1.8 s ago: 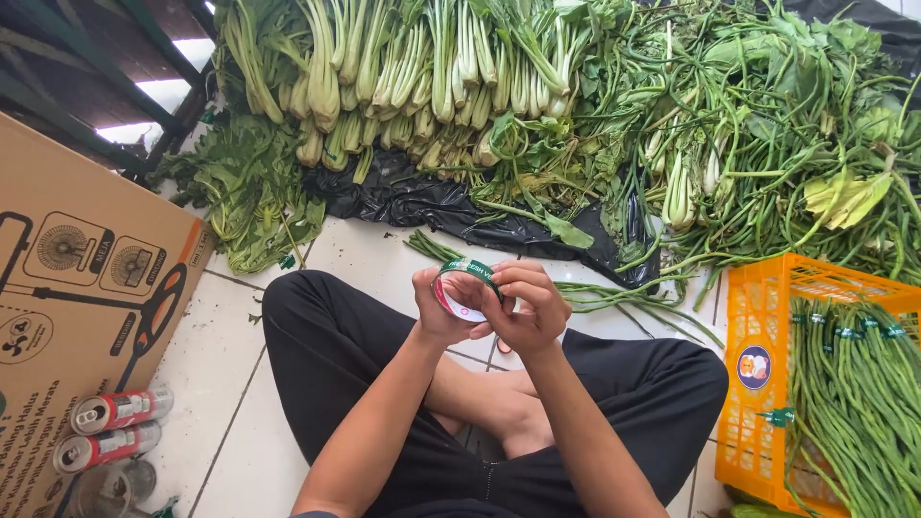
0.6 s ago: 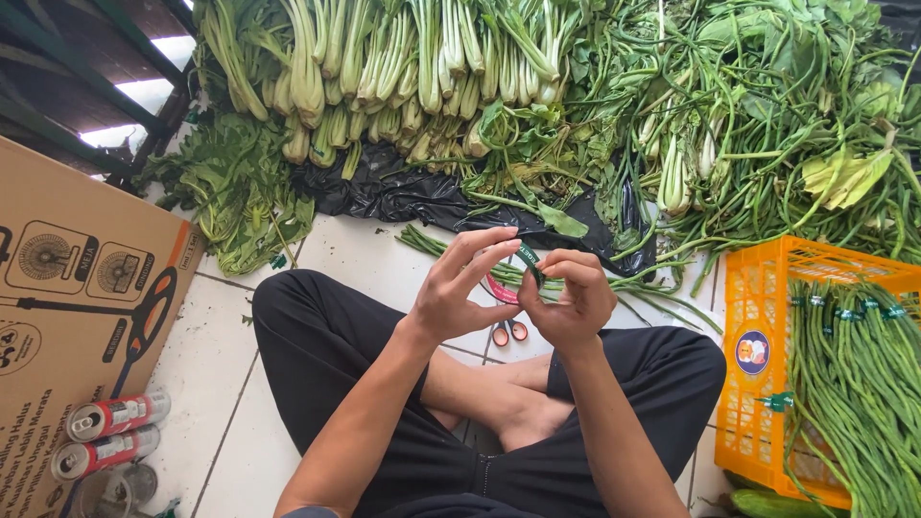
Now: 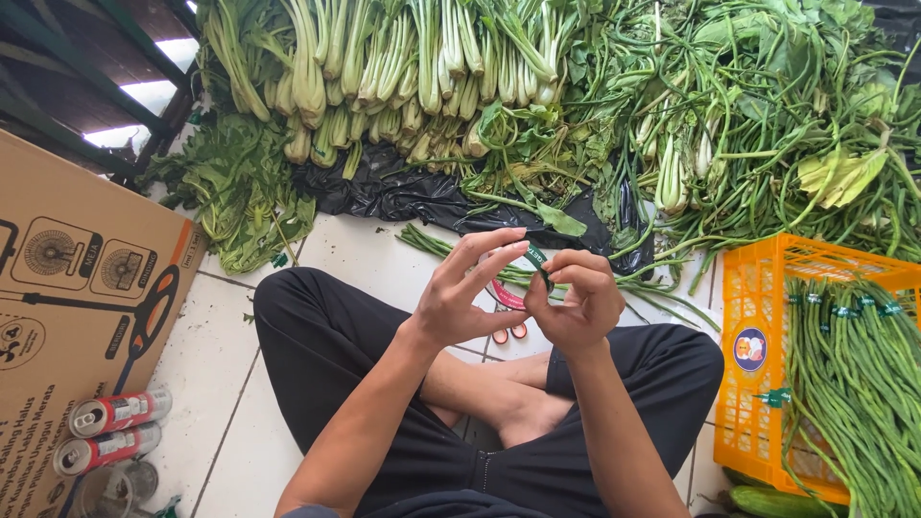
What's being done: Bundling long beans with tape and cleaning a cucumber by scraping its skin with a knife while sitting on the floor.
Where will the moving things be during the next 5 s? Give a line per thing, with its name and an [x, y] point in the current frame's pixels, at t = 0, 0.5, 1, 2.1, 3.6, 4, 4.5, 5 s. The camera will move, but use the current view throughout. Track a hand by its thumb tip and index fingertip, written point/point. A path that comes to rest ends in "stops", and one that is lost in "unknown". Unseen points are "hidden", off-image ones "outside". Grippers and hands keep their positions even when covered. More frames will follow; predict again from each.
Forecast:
green printed tape roll: [518, 278] [525, 280] [526, 282] [522, 266] [496, 255] [496, 264] [504, 246] [504, 277]
left hand: [538, 305]/[529, 248] [540, 307]/[535, 253] [538, 314]/[509, 224] [508, 302]/[506, 237] [508, 286]/[491, 236] [498, 295]/[493, 242] [512, 286]/[496, 206] [516, 315]/[496, 225]
right hand: [536, 264]/[554, 277] [539, 272]/[565, 289] [562, 266]/[592, 277] [517, 325]/[537, 228] [504, 281]/[519, 248] [505, 290]/[517, 249] [505, 278]/[529, 242] [510, 314]/[530, 284]

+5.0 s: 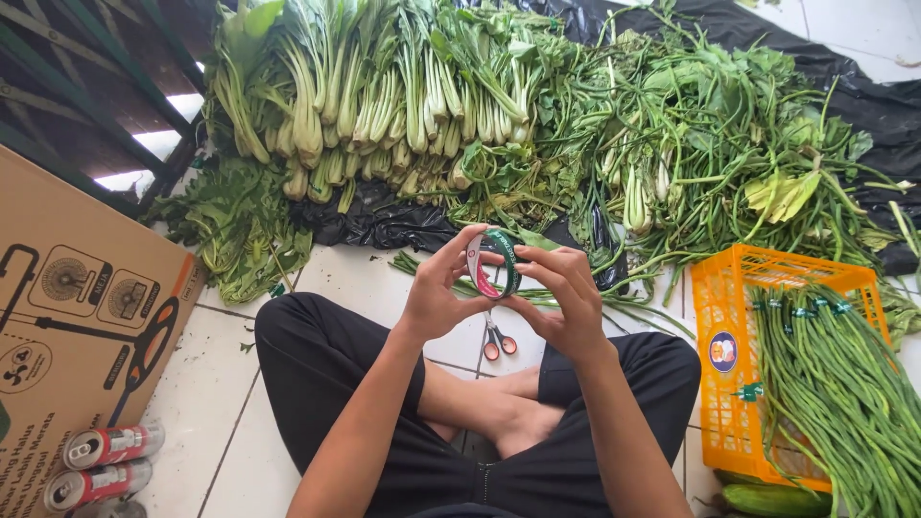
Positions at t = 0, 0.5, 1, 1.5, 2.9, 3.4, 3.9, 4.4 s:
green printed tape roll: [494, 265] [486, 371] [474, 418] [477, 442] [495, 375] [498, 382] [501, 386] [484, 371]
left hand: [505, 301]/[484, 224] [435, 393]/[520, 362] [410, 372]/[512, 421] [408, 396]/[515, 431] [512, 411]/[489, 353] [515, 416]/[492, 351] [514, 410]/[489, 354] [496, 386]/[479, 338]
right hand: [500, 293]/[515, 263] [509, 371]/[524, 363] [487, 444]/[519, 473] [493, 479]/[524, 507] [515, 359]/[542, 371] [511, 364]/[533, 369] [504, 376]/[531, 386] [489, 397]/[505, 372]

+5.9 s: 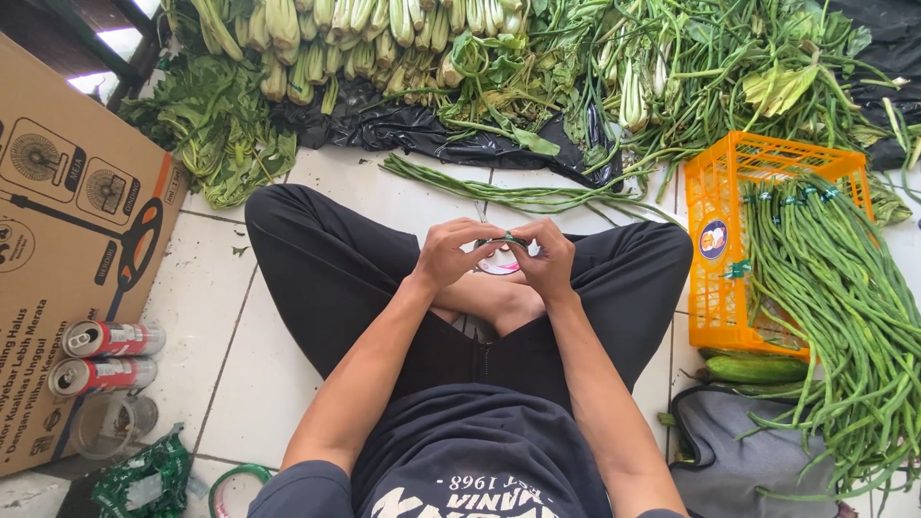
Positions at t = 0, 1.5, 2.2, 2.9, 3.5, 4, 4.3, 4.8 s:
green printed tape roll: [498, 253] [493, 232] [496, 227] [506, 223] [504, 218] [508, 210] [499, 217] [493, 233]
left hand: [498, 243]/[504, 235] [497, 261]/[486, 205] [492, 247]/[483, 204] [495, 248]/[487, 206] [492, 237]/[484, 200] [486, 231]/[479, 208] [496, 250]/[480, 199] [496, 266]/[492, 211]
right hand: [503, 235]/[512, 236] [506, 237]/[504, 204] [492, 255]/[508, 207] [488, 256]/[525, 196] [499, 247]/[520, 199] [502, 241]/[531, 196] [497, 247]/[517, 200] [496, 265]/[512, 198]

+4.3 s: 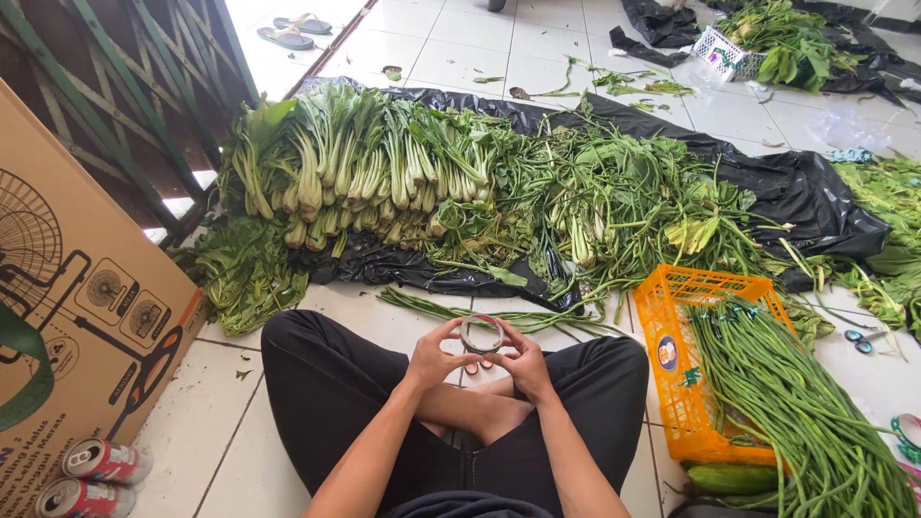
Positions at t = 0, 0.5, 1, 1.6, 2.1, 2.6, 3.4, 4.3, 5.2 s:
green printed tape roll: [481, 334] [476, 346] [474, 341] [478, 349] [472, 338] [474, 343] [472, 341] [458, 325] [478, 344]
left hand: [479, 361]/[465, 319] [480, 374]/[475, 329] [480, 367]/[471, 323] [477, 374]/[476, 330] [481, 363]/[466, 319] [478, 368]/[470, 325] [476, 363]/[468, 326] [453, 326]/[453, 325] [474, 355]/[469, 330]
right hand: [481, 360]/[496, 320] [480, 373]/[491, 318] [478, 364]/[497, 318] [479, 374]/[493, 322] [478, 359]/[499, 318] [486, 362]/[493, 324] [486, 358]/[487, 326] [476, 326]/[470, 310] [483, 360]/[487, 328]

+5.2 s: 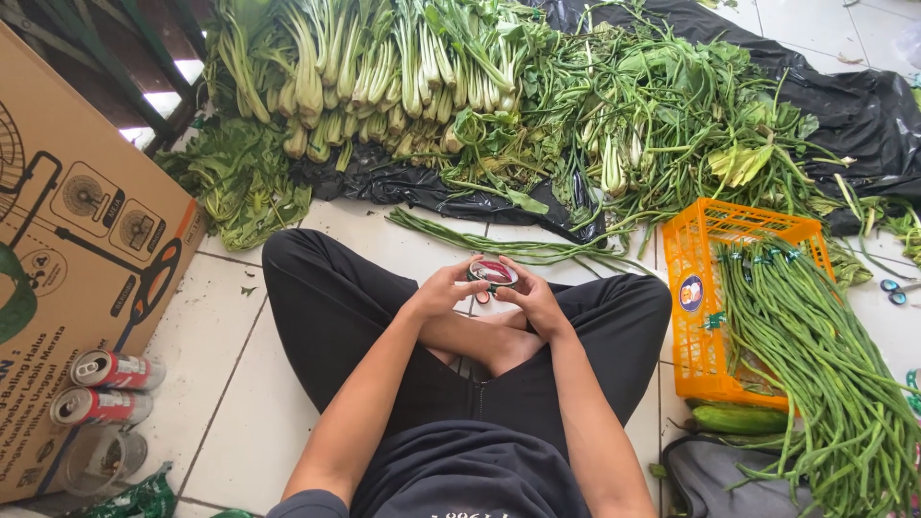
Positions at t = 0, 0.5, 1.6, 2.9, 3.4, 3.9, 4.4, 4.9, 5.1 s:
green printed tape roll: [492, 273] [501, 265] [489, 280] [486, 268] [486, 250] [508, 195] [490, 201] [481, 206] [480, 201]
left hand: [488, 286]/[483, 257] [485, 278]/[477, 254] [491, 308]/[489, 266] [498, 288]/[485, 253] [490, 264]/[476, 235] [476, 189]/[486, 162] [482, 227]/[487, 177] [480, 223]/[477, 190] [483, 216]/[477, 183]
right hand: [497, 291]/[503, 257] [492, 287]/[517, 248] [496, 305]/[503, 260] [489, 287]/[502, 255] [498, 263]/[504, 238] [527, 210]/[534, 183] [496, 236]/[502, 179] [484, 228]/[492, 198] [481, 222]/[492, 194]

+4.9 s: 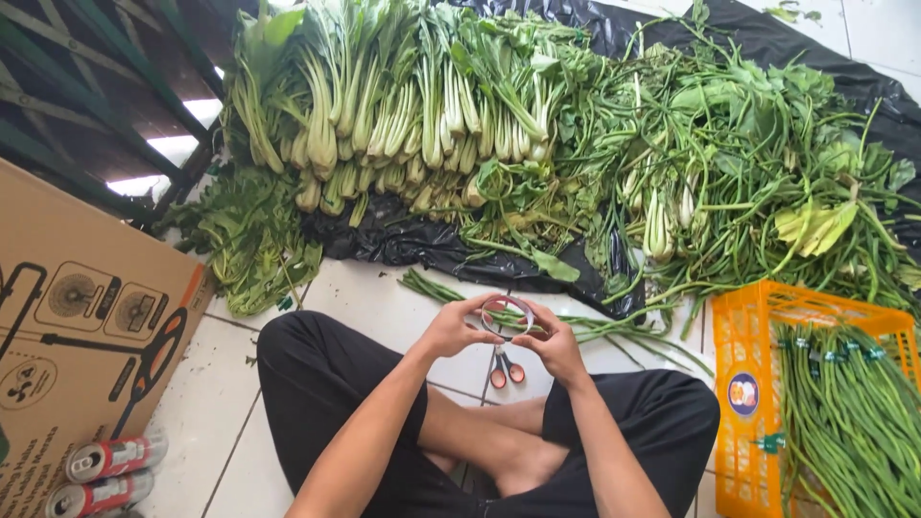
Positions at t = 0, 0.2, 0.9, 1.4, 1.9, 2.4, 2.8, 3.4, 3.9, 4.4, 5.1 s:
green printed tape roll: [505, 317] [504, 312] [510, 297] [532, 320] [551, 349] [555, 366] [555, 372] [550, 367] [540, 332] [538, 337] [539, 343]
left hand: [502, 346]/[501, 297] [506, 339]/[502, 291] [507, 323]/[497, 271] [535, 350]/[523, 281] [552, 374]/[554, 313] [548, 390]/[553, 330] [549, 393]/[556, 344] [548, 392]/[552, 327] [550, 380]/[527, 282] [545, 385]/[525, 291] [549, 376]/[533, 307]
right hand: [508, 343]/[519, 301] [504, 337]/[519, 297] [510, 323]/[534, 288] [539, 348]/[568, 308] [556, 381]/[590, 333] [555, 396]/[589, 348] [558, 400]/[588, 358] [550, 402]/[580, 343] [553, 374]/[585, 305] [548, 387]/[591, 336] [564, 346]/[590, 354]

